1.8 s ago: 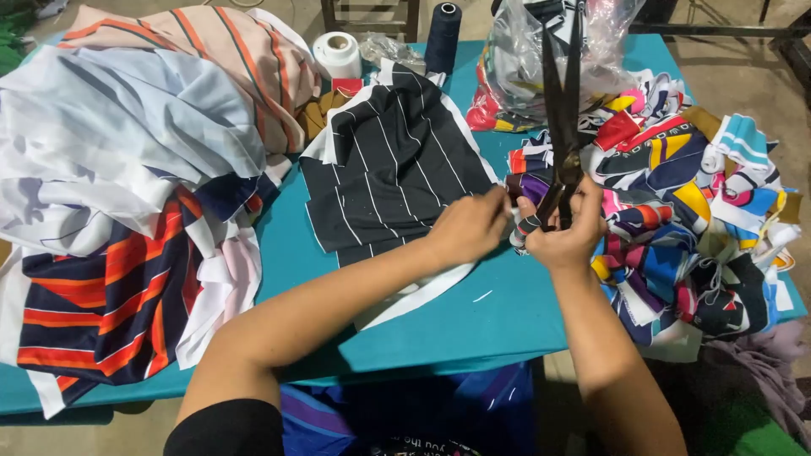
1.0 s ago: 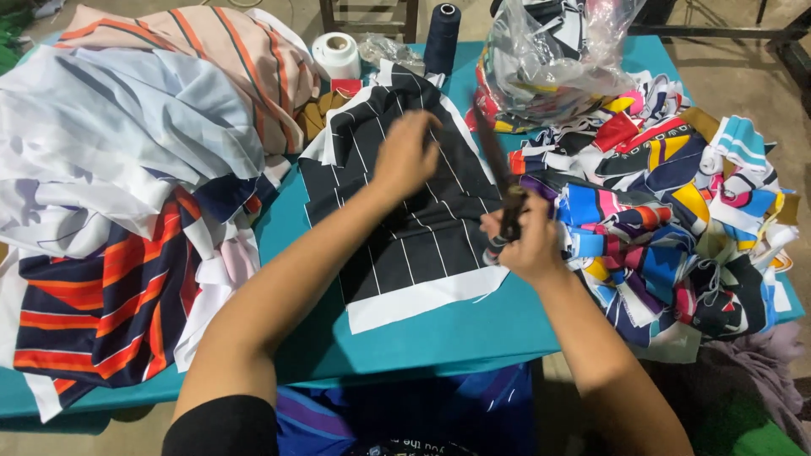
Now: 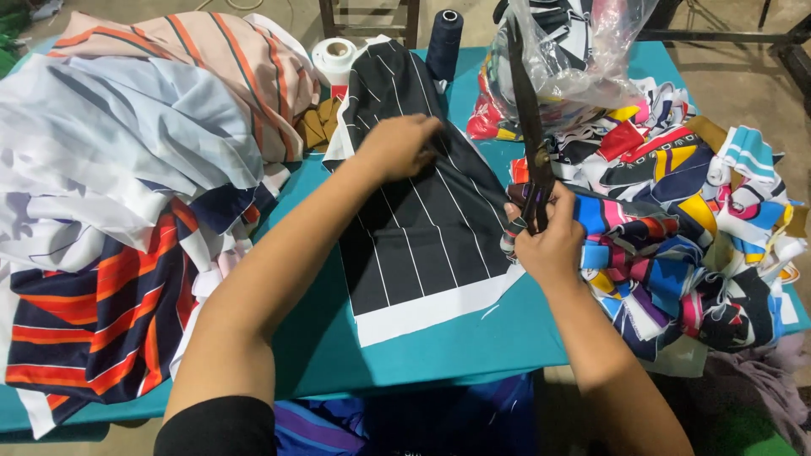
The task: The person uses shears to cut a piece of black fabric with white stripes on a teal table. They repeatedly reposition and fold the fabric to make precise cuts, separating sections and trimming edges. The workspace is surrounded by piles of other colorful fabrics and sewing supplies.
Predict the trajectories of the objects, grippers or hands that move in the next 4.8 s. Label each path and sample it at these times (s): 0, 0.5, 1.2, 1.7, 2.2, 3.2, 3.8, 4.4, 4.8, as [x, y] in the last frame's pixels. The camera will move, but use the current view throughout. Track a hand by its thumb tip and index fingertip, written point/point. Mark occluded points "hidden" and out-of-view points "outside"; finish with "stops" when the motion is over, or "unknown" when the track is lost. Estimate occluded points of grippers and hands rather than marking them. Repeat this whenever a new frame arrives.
large black shears with cloth-wrapped handles: [537, 149] [531, 155] [491, 170] [516, 154] [496, 164] [479, 171] [519, 154] [496, 164] [501, 161]
black fabric with white stripes: [418, 196] [414, 173] [408, 164] [408, 163] [404, 165] [397, 160] [408, 156] [406, 156] [401, 158]
left hand: [430, 156]/[434, 132] [465, 138]/[474, 121] [315, 104]/[315, 91] [422, 286]/[427, 222] [367, 210]/[362, 188] [331, 183]/[339, 180] [355, 163]/[365, 158] [377, 203]/[365, 203] [387, 222]/[408, 213]
right hand: [507, 205]/[540, 184] [502, 211]/[540, 191] [515, 239]/[514, 192] [508, 215]/[532, 190] [479, 221]/[502, 199] [476, 228]/[494, 201] [501, 214]/[530, 193] [480, 217]/[511, 196] [491, 218]/[521, 197]

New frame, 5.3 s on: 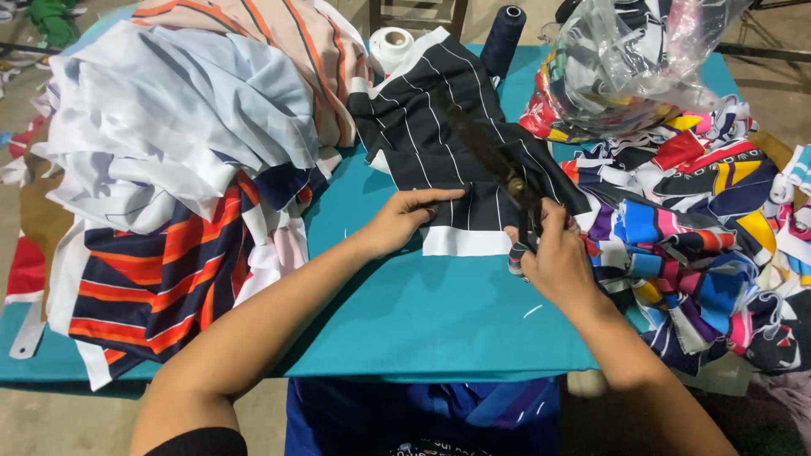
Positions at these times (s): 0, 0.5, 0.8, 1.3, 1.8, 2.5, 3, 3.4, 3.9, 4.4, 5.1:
large black shears with cloth-wrapped handles: [512, 184] [506, 146] [505, 124] [511, 126] [486, 168] [431, 191] [415, 213] [413, 213] [409, 217] [406, 208] [403, 213]
black fabric with white stripes: [450, 149] [435, 131] [431, 126] [436, 124] [433, 113] [438, 110] [423, 108] [421, 105] [425, 106] stops
left hand: [428, 212]/[461, 189] [413, 191]/[437, 166] [430, 198]/[450, 190] [429, 193]/[452, 189] [393, 146]/[399, 118] [383, 139]/[385, 103] [360, 121]/[355, 86] [361, 120]/[348, 78] [370, 133]/[361, 90] [376, 146]/[376, 96] [387, 157]/[380, 101]
right hand: [509, 231]/[537, 205] [501, 190]/[518, 161] [493, 182]/[516, 155] [491, 185]/[524, 156] [485, 217]/[468, 177] [470, 220]/[416, 204] [463, 250]/[411, 238] [465, 250]/[411, 241] [454, 255]/[402, 236] [421, 223]/[391, 232] [412, 256]/[393, 235]

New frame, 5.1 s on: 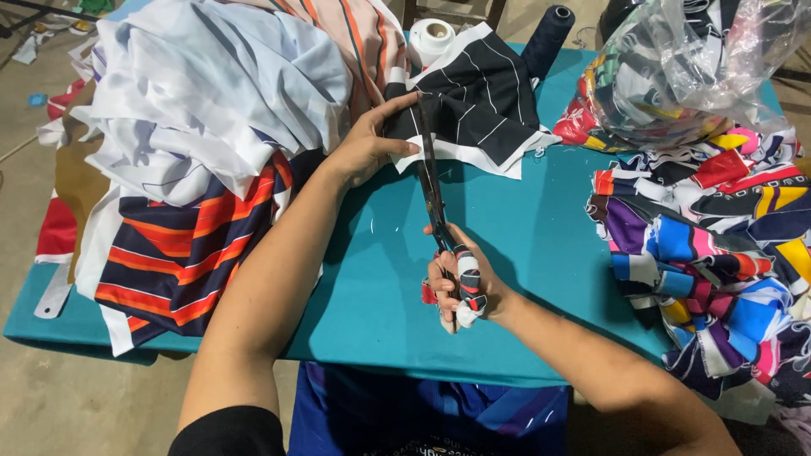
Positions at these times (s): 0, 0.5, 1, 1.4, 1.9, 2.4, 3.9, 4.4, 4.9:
left hand: [422, 151]/[419, 94] [420, 154]/[420, 92] [406, 123]/[410, 89] [413, 146]/[417, 94] [415, 152]/[422, 96] [410, 137]/[413, 92] [408, 147]/[417, 95] [414, 153]/[423, 98] [415, 142]/[423, 95]
right hand: [439, 253]/[421, 230] [433, 258]/[423, 233] [431, 269]/[421, 231] [433, 264]/[421, 231] [429, 276]/[422, 232] [429, 268]/[420, 232] [446, 270]/[416, 231] [441, 275]/[423, 236] [434, 272]/[423, 227]

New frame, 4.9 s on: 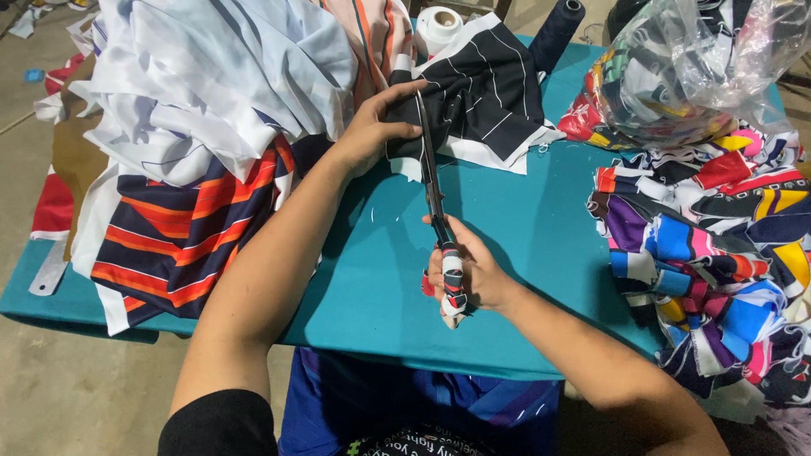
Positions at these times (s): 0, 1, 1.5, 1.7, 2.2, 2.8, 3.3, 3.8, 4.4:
left hand: [418, 133]/[427, 85] [415, 163]/[400, 91] [420, 174]/[403, 94] [423, 176]/[406, 95] [414, 138]/[406, 92] [412, 160]/[399, 86] [416, 164]/[401, 88] stops
right hand: [434, 264]/[423, 219] [435, 271]/[415, 233] [432, 268]/[421, 235] [440, 279]/[422, 235] [433, 267]/[419, 235] stops

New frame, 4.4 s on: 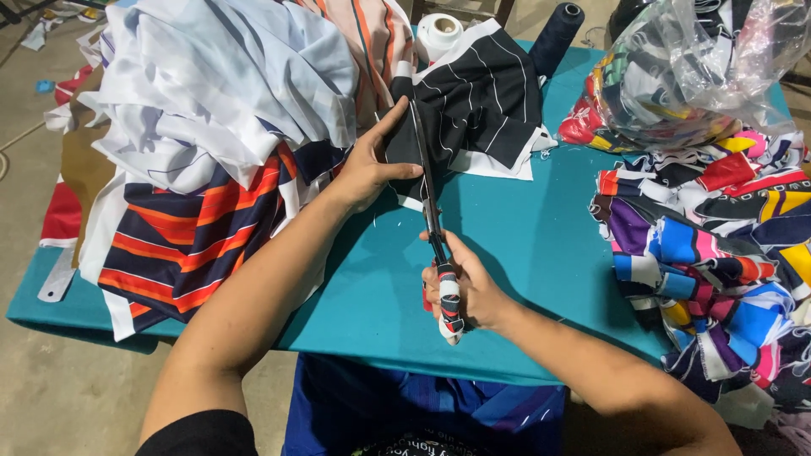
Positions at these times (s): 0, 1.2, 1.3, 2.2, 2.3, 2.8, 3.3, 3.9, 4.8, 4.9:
left hand: [421, 173]/[403, 94] [412, 143]/[401, 99] [409, 145]/[399, 97] [415, 150]/[403, 99] [413, 147]/[402, 97] [416, 169]/[406, 94] [416, 156]/[403, 94] [420, 166]/[402, 93] [421, 172]/[404, 96] [422, 173]/[405, 98]
right hand: [424, 273]/[418, 241] [423, 271]/[417, 240] [421, 274]/[416, 240] [422, 271]/[418, 238] [420, 274]/[416, 239] [429, 264]/[422, 234] [427, 267]/[418, 235] [432, 261]/[422, 235] stops

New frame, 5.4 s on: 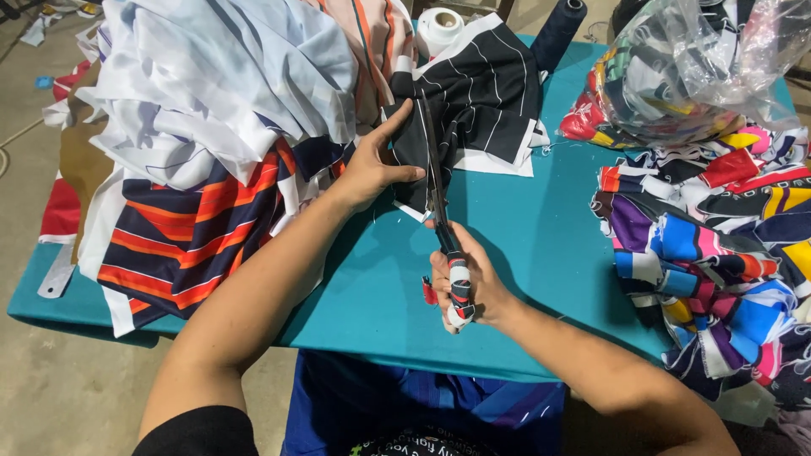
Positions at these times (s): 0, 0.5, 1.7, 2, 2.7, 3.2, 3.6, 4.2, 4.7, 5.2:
large black shears with cloth-wrapped handles: [438, 203] [433, 205] [436, 204] [435, 204] [439, 204] [432, 206] [438, 203] [439, 204] [438, 206] [532, 202]
left hand: [422, 176]/[409, 98] [414, 142]/[409, 104] [417, 173]/[406, 94] [418, 176]/[407, 95] [419, 185]/[412, 102] [411, 148]/[410, 105] [418, 172]/[411, 100] [418, 174]/[410, 100] [417, 162]/[413, 101] [388, 116]/[401, 103]
right hand: [430, 252]/[423, 226] [425, 256]/[421, 228] [434, 251]/[423, 229] [434, 250]/[424, 230] [429, 249]/[422, 228] [425, 254]/[419, 231] [436, 248]/[424, 232] [433, 251]/[423, 231] [426, 248]/[424, 225] [526, 273]/[535, 203]

